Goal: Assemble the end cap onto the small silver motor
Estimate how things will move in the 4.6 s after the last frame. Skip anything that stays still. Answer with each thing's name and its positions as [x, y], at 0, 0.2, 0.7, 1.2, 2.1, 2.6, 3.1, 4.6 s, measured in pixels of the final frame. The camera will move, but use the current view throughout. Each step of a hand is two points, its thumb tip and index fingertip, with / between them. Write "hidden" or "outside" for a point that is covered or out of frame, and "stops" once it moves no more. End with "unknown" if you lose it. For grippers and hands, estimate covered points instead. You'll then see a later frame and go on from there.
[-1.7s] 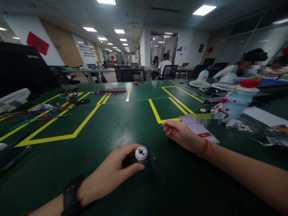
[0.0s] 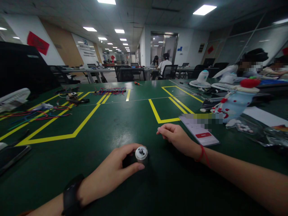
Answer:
small metal end cap: [141, 152] [141, 152] [141, 150] [152, 157] [153, 160] [140, 148] [141, 151] [152, 158]
right hand: [158, 130]/[157, 136] [150, 146]/[148, 143] [144, 152]/[141, 146] [154, 159]/[151, 156] [158, 158]/[155, 152] [142, 151]/[140, 148] [153, 132]/[149, 134] [156, 161]/[152, 159]

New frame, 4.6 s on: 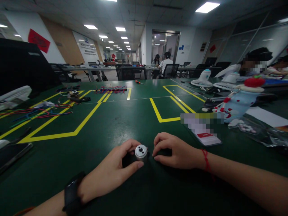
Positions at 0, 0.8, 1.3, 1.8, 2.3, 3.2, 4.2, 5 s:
small metal end cap: [154, 157] [154, 159] [141, 148] [140, 150] [140, 150] [145, 138] [156, 159] [156, 159]
right hand: [158, 160]/[154, 158] [158, 161]/[155, 156] [145, 151]/[142, 149] [160, 123]/[158, 130] [159, 127]/[157, 134] [147, 144]/[146, 141] [159, 162]/[155, 155] [159, 156]/[152, 153]

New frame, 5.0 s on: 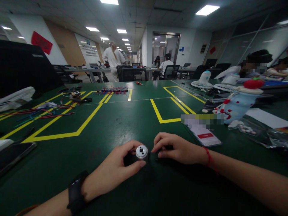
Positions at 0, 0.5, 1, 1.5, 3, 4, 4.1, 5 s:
small metal end cap: [157, 158] [157, 158] [142, 148] [142, 150] [156, 160] [149, 144] [143, 147] [142, 150]
right hand: [160, 155]/[153, 153] [161, 152]/[156, 147] [144, 150]/[141, 147] [156, 131]/[152, 133] [160, 165]/[155, 160] [152, 147]/[150, 144] [147, 150]/[145, 147] [164, 124]/[167, 132]

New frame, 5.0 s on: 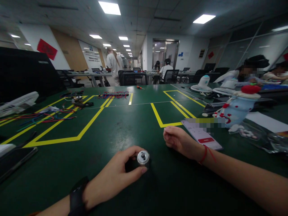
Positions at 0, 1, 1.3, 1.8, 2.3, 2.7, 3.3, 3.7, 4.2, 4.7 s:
small metal end cap: [143, 155] [154, 158] [156, 164] [157, 164] [146, 148] [143, 156] [143, 156] [143, 155] [157, 160] [158, 164]
right hand: [164, 129]/[167, 137] [156, 160]/[153, 157] [160, 168]/[155, 162] [168, 128]/[164, 129] [150, 153]/[147, 150] [156, 135]/[151, 138] [164, 128]/[160, 136] [147, 156]/[143, 149] [161, 162]/[156, 161] [170, 126]/[167, 128]

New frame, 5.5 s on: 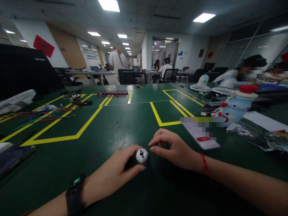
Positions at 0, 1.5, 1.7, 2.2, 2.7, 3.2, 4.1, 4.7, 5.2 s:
small metal end cap: [149, 147] [142, 153] [142, 153] [152, 151] [154, 162] [154, 162] [143, 153] [143, 153] [145, 146]
right hand: [153, 151]/[150, 148] [156, 140]/[156, 143] [150, 150]/[148, 149] [155, 152]/[153, 151] [162, 136]/[158, 137] [158, 162]/[155, 157] [157, 135]/[153, 136] [156, 137]/[155, 141] [147, 149]/[145, 147]

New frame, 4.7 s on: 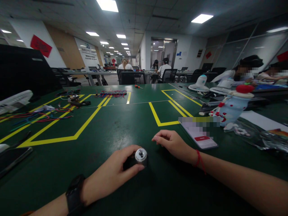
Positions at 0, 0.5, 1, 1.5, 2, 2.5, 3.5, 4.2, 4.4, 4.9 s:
small metal end cap: [141, 153] [143, 146] [155, 158] [154, 158] [151, 155] [142, 153] [142, 152] [153, 162] stops
right hand: [155, 138]/[153, 141] [145, 149]/[143, 148] [158, 161]/[155, 160] [163, 132]/[160, 133] [154, 158]/[152, 156] [148, 145]/[147, 144] [146, 153]/[142, 148] [157, 164]/[149, 158] [159, 138]/[155, 137] [156, 163]/[152, 158]

